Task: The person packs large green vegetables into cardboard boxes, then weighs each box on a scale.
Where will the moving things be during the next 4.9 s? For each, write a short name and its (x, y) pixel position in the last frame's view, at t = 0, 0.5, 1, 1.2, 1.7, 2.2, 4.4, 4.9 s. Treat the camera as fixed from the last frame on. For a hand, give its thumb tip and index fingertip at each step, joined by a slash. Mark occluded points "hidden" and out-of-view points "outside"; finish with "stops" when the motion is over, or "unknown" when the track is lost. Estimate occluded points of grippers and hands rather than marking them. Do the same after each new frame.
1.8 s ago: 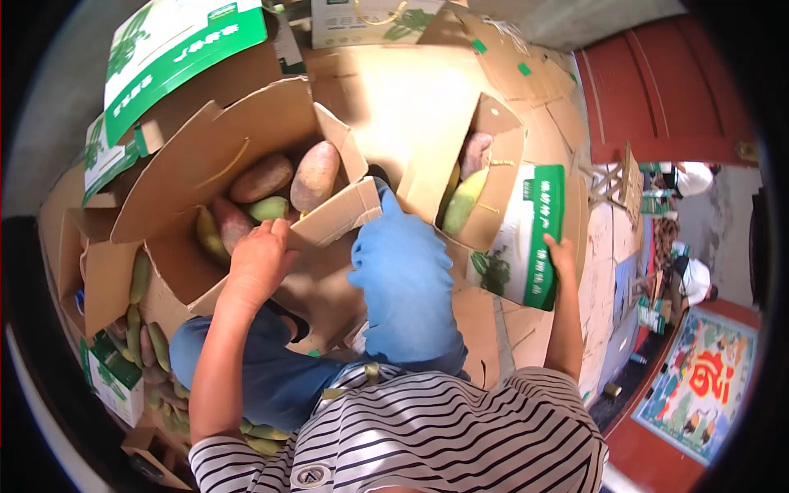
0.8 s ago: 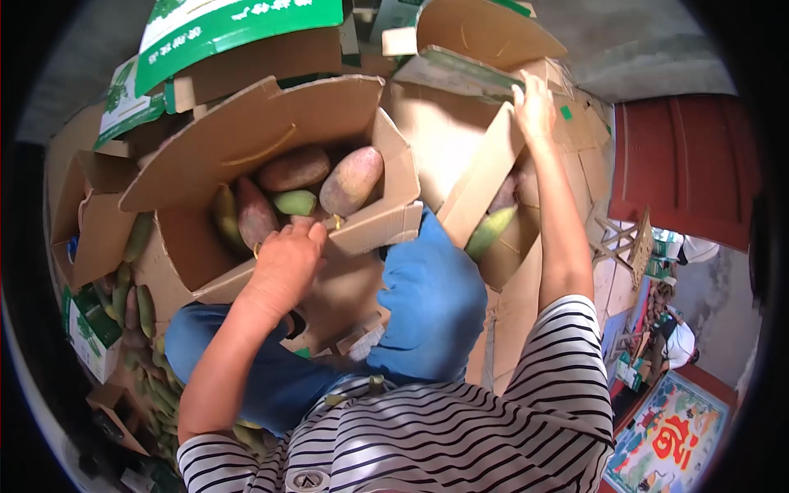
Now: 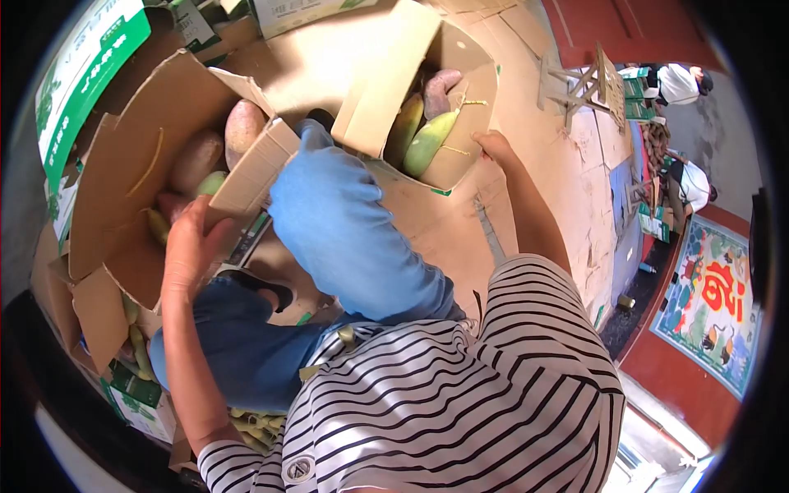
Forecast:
cardboard box with green and purple radishes: (422, 105) (515, 229) (517, 257) (521, 256) (510, 272) stops
cardboard box with mostly reddish radishes: (185, 173) (185, 173) (185, 173) (180, 181) (173, 198) (160, 240) (141, 231) (490, 155)
left hand: (224, 224)/(212, 197) (221, 219)/(210, 196) (226, 219)/(214, 197) (229, 225)/(212, 207) (233, 247)/(198, 206) (224, 251)/(203, 225) (209, 238)/(203, 232) (455, 160)/(451, 157)
right hand: (471, 130)/(475, 147) (537, 254)/(534, 268) (536, 283)/(532, 294) (545, 273)/(540, 277) (491, 65)/(484, 53) (130, 197)/(120, 189) (196, 74)/(185, 66) (542, 149)/(549, 165)

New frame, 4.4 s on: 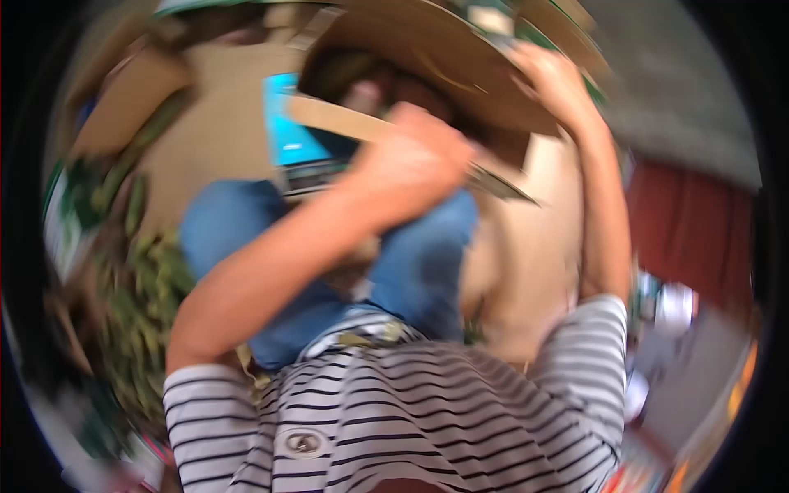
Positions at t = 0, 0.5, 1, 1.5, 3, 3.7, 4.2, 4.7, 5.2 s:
cardboard box with mostly reddish radishes: (419, 99) (560, 271) (514, 316) (515, 309) hidden hidden hidden hidden hidden
green and white carton with yellow handle: outside outside outside outside (314, 37) (320, 97) (344, 106) (349, 104) (342, 98)
left hand: (448, 167)/(449, 159) (550, 258)/(548, 255) (543, 213)/(557, 206) (400, 143)/(404, 126) (356, 33)/outside (382, 115)/(363, 88) (328, 173)/(326, 143) (315, 174)/(318, 156) (336, 165)/(337, 141)
right hand: (514, 74)/(511, 60) (579, 289)/(572, 302) (540, 353)/(537, 357) (556, 148)/(548, 158) (438, 56)/(432, 41) (399, 134)/(383, 122) (372, 185)/(355, 120) (378, 157)/(374, 141) (371, 155)/(369, 138)

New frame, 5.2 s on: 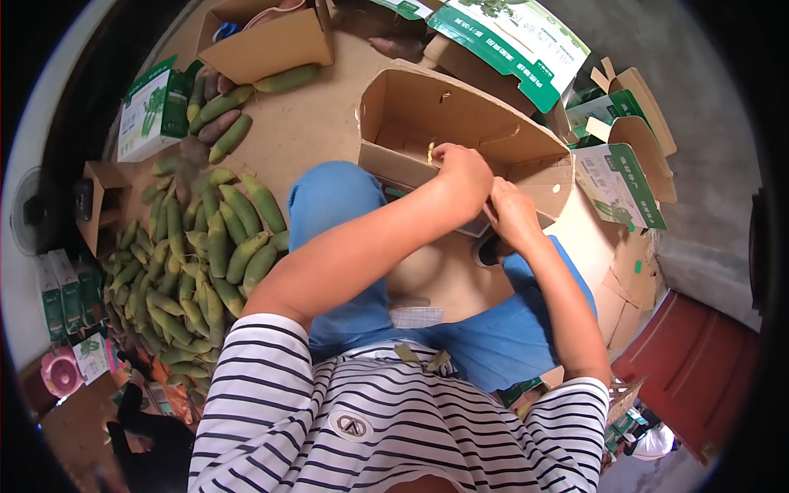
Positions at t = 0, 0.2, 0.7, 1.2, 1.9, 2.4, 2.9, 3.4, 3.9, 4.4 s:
large green radish: (259, 267) (259, 267) (259, 267) (261, 284) (435, 108) (472, 166) stops
large green radish: (245, 255) (245, 255) (245, 255) (245, 255) (245, 255) (245, 255) (248, 251) (260, 246) (469, 115) (404, 149)
left hand: (459, 197)/(466, 178) (496, 180)/(497, 152) (263, 254)/(255, 242) (269, 265)/(263, 247) (433, 136)/(430, 77) (444, 148)/(448, 126) (248, 253)/(242, 237) (268, 253)/(250, 237) (442, 138)/(451, 77) (301, 158)/(294, 142)
right hand: (482, 202)/(487, 188) (485, 210)/(489, 180) (485, 209)/(486, 180) (485, 205)/(487, 184) (487, 205)/(489, 186) (495, 203)/(489, 187) (489, 199)/(485, 185) (499, 207)/(488, 191) (501, 208)/(489, 192) (484, 204)/(484, 193)

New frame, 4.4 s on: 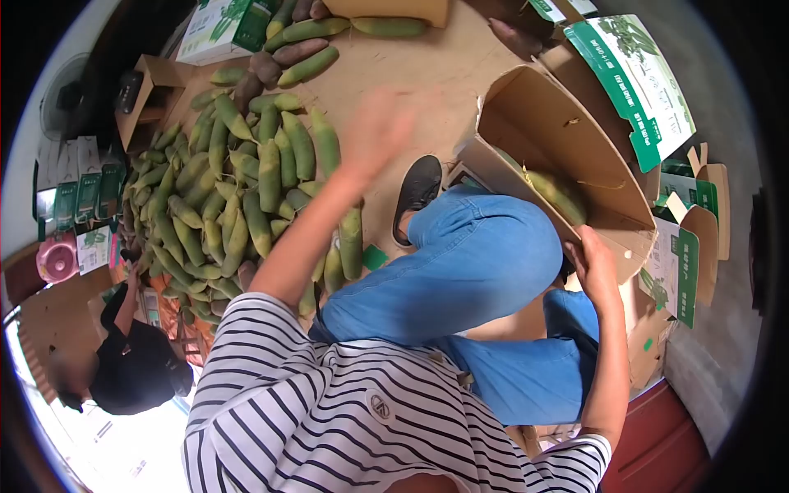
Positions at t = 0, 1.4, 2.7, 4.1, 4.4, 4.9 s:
large green radish: hidden (578, 175) (519, 176) stops
large green radish: hidden hidden (349, 93) (539, 177) stops
long green radish: (351, 242) (351, 242) (351, 242) (352, 211) (354, 129) (585, 174)
large yellowish green radish: hidden hidden (303, 247) (303, 247) (303, 247) (320, 220)
left hand: (406, 118)/(404, 97) (569, 166)/(590, 124) (390, 143)/(336, 86) (363, 214)/(349, 205) (378, 147)/(361, 131) (576, 168)/(567, 127)

